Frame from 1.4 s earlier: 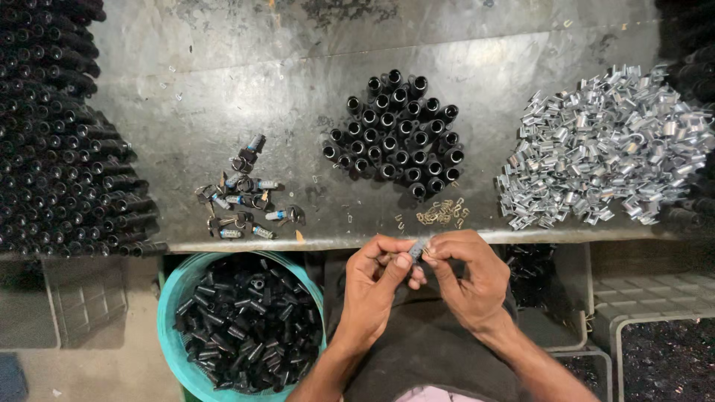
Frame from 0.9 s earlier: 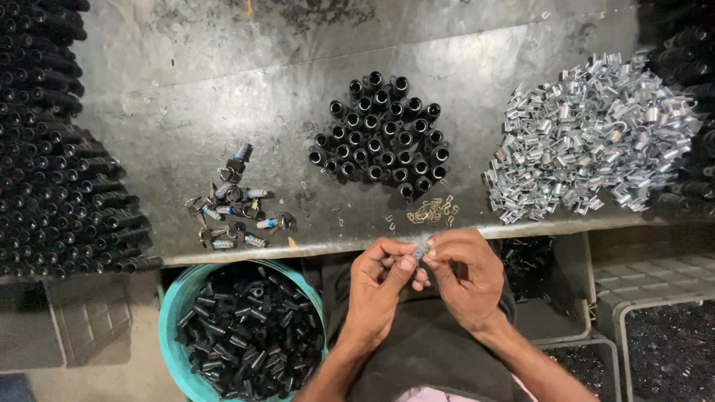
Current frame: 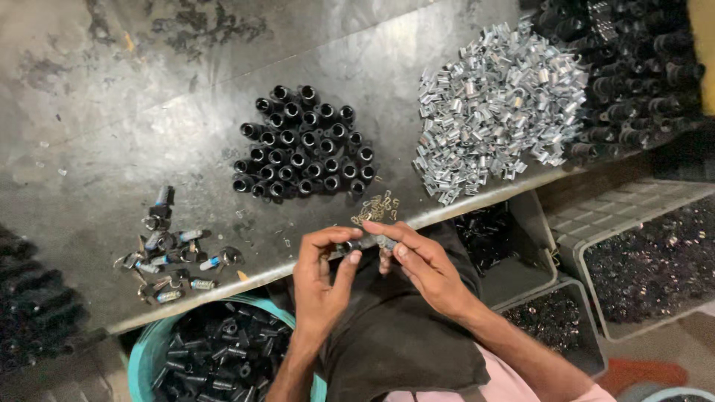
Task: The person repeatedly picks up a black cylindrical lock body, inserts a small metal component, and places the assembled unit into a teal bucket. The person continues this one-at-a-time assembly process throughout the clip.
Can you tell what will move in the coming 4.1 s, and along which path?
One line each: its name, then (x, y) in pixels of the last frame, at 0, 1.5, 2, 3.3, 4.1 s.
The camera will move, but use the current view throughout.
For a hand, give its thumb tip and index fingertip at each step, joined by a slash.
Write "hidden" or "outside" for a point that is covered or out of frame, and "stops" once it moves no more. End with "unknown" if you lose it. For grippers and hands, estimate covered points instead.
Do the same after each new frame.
silver lock core with keys: (164, 198) (163, 183) (218, 246) (375, 240) hidden
black cylindrical lock body: (345, 247) (508, 301) hidden hidden hidden
black cylindrical lock body: hidden hidden hidden (344, 239) (346, 264)
left hand: (354, 251)/(342, 234) (167, 189)/(153, 187) (227, 256)/(220, 238) (341, 230)/(331, 223) (333, 264)/(340, 248)
right hand: (396, 252)/(375, 233) (496, 279)/(492, 287) (362, 264)/(354, 238) (382, 243)/(369, 236) (356, 270)/(355, 254)

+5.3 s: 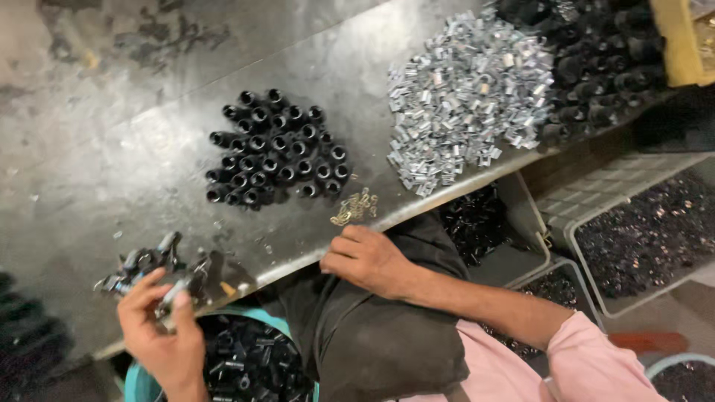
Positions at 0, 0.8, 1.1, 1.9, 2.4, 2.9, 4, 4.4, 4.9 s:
silver lock core with keys: (173, 295) (295, 290) (326, 262) (336, 262) (382, 225) hidden hidden hidden hidden
silver lock core with keys: (169, 242) (169, 242) (169, 242) (169, 242) (169, 242) (169, 242) (145, 258) (282, 261) (317, 256)
black cylindrical lock body: (308, 190) (308, 190) (308, 190) (308, 190) (298, 198) (338, 256) hidden hidden hidden
left hand: (191, 289)/(175, 286) (282, 264)/(302, 284) (315, 270)/(324, 258) (325, 270)/(334, 264) (313, 201)/(303, 200) (320, 261)/(325, 236) (153, 263)/(151, 258) (276, 276)/(279, 262) (307, 271)/(314, 255)
right hand: (331, 271)/(326, 262) (329, 276)/(330, 266) (347, 261)/(349, 254) (346, 262)/(347, 253) (370, 225)/(360, 221) (341, 265)/(337, 249) (335, 258)/(324, 225) (346, 239)/(342, 230) (325, 255)/(327, 246)

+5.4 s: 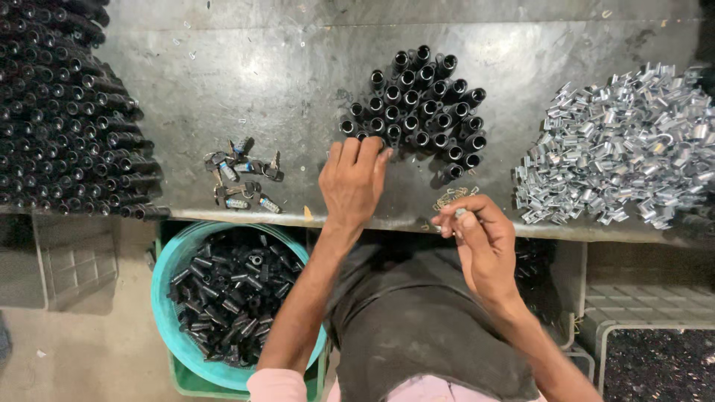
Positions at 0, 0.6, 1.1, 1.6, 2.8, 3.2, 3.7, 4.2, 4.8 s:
silver lock core with keys: (246, 145) (246, 145) (246, 145) (277, 147) (363, 229) (354, 233) (377, 234) (409, 231) (428, 211)
black cylindrical lock body: (379, 145) (408, 235) (434, 242) hidden hidden hidden hidden hidden hidden
left hand: (390, 156)/(379, 149) (398, 227)/(412, 217) (418, 255)/(433, 191) (279, 150)/(268, 142) (366, 234)/(354, 219) (358, 239)/(349, 228) (368, 237)/(373, 230) (402, 247)/(400, 238) (392, 192)/(381, 180)
right hand: (462, 217)/(446, 209) (421, 247)/(423, 232) (444, 242)/(444, 231) (432, 250)/(428, 229) (399, 241)/(396, 238) (396, 235)/(389, 239) (394, 238)/(404, 232) (415, 234)/(414, 214) (432, 223)/(418, 210)

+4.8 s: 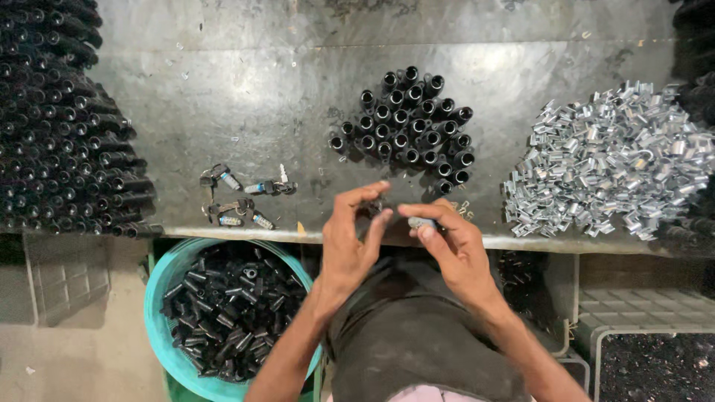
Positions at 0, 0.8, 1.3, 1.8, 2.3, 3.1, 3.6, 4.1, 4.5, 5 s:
silver lock core with keys: (257, 188) (257, 188) (258, 186) (284, 218) (392, 236) (440, 224) (405, 211) hidden hidden hidden
silver lock core with keys: (230, 220) (230, 220) (230, 220) (230, 220) (230, 220) (230, 220) (230, 220) (230, 220) (230, 220) (239, 207)
black cylindrical lock body: (372, 208) (414, 239) (508, 281) hidden hidden hidden hidden hidden hidden hidden
black cylindrical lock body: hidden (332, 144) (332, 144) (332, 144) (332, 144) (332, 144) (375, 215) (394, 227) (407, 227) hidden
left hand: (385, 205)/(374, 193) (396, 243)/(415, 195) (263, 190)/(253, 172) (297, 223)/(294, 207) (380, 237)/(393, 233) (357, 167)/(324, 143) (393, 220)/(389, 196) (384, 223)/(398, 207) (403, 232)/(418, 181) (229, 193)/(234, 172)
right hand: (425, 235)/(411, 221) (404, 243)/(416, 230) (476, 280)/(470, 257) (425, 251)/(426, 237) (418, 238)/(414, 227) (455, 228)/(430, 223) (417, 225)/(405, 197) (401, 235)/(408, 224) (404, 232)/(417, 220) (516, 256)/(505, 242)

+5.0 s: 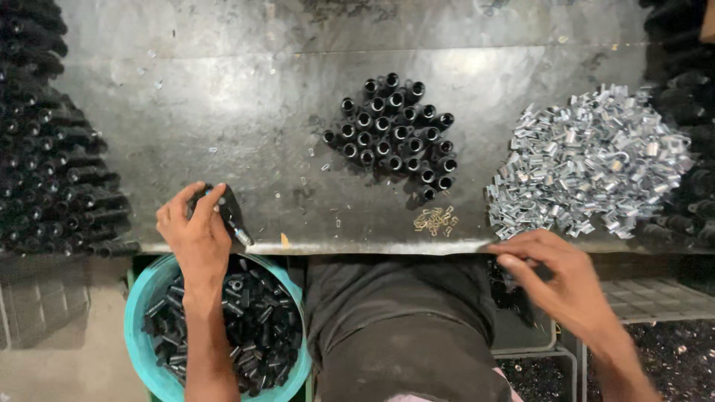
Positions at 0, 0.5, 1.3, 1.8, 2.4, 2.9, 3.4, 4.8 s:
silver lock core with keys: (225, 221) (236, 207) (373, 246) (383, 238) (419, 244) hidden hidden hidden
silver lock core with keys: (242, 236) (242, 236) (242, 236) (242, 236) (242, 236) (242, 236) (242, 236) (386, 253)
black cylindrical lock body: (330, 137) (330, 137) (330, 137) (330, 137) (325, 154) (387, 245) (388, 270) hidden
left hand: (217, 203)/(222, 181) (233, 202)/(229, 196) (372, 254)/(381, 241) (380, 250)/(382, 246) (335, 154)/(325, 130) (371, 235)/(386, 218) (385, 292)/(384, 226) (374, 254)/(384, 245)
right hand: (508, 261)/(497, 248) (427, 229)/(440, 209) (404, 252)/(403, 244) (398, 239)/(406, 233) (414, 233)/(401, 229) (391, 246)/(391, 233) (410, 260)/(403, 249) (409, 258)/(408, 248)

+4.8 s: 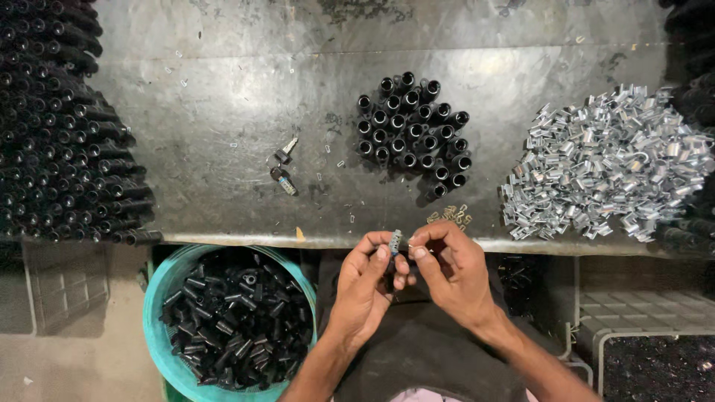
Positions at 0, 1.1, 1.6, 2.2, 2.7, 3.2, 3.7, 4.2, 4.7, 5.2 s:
silver lock core with keys: (395, 242) (443, 253) (477, 232) (423, 238) hidden hidden hidden hidden hidden hidden
silver lock core with keys: (286, 184) (286, 184) (286, 184) (286, 184) (286, 184) (281, 169) (384, 230) (423, 232) (442, 236) (511, 228)
black cylindrical lock body: (439, 191) (439, 191) (430, 191) (416, 238) (427, 250) hidden hidden hidden hidden hidden
left hand: (383, 248)/(393, 240) (436, 261)/(437, 251) (442, 189)/(435, 183) (414, 241)/(435, 222) (412, 268)/(428, 227) (275, 183)/(282, 167) (376, 239)/(383, 227) (412, 243)/(419, 230) (432, 251)/(438, 240) (466, 201)/(469, 194)
right hand: (418, 252)/(417, 243) (449, 257)/(450, 227) (481, 230)/(467, 223) (434, 251)/(431, 237) (417, 252)/(423, 238) (442, 263)/(441, 234) (442, 251)/(441, 243) (438, 236)/(443, 228) (449, 243)/(458, 227) (514, 229)/(498, 222)

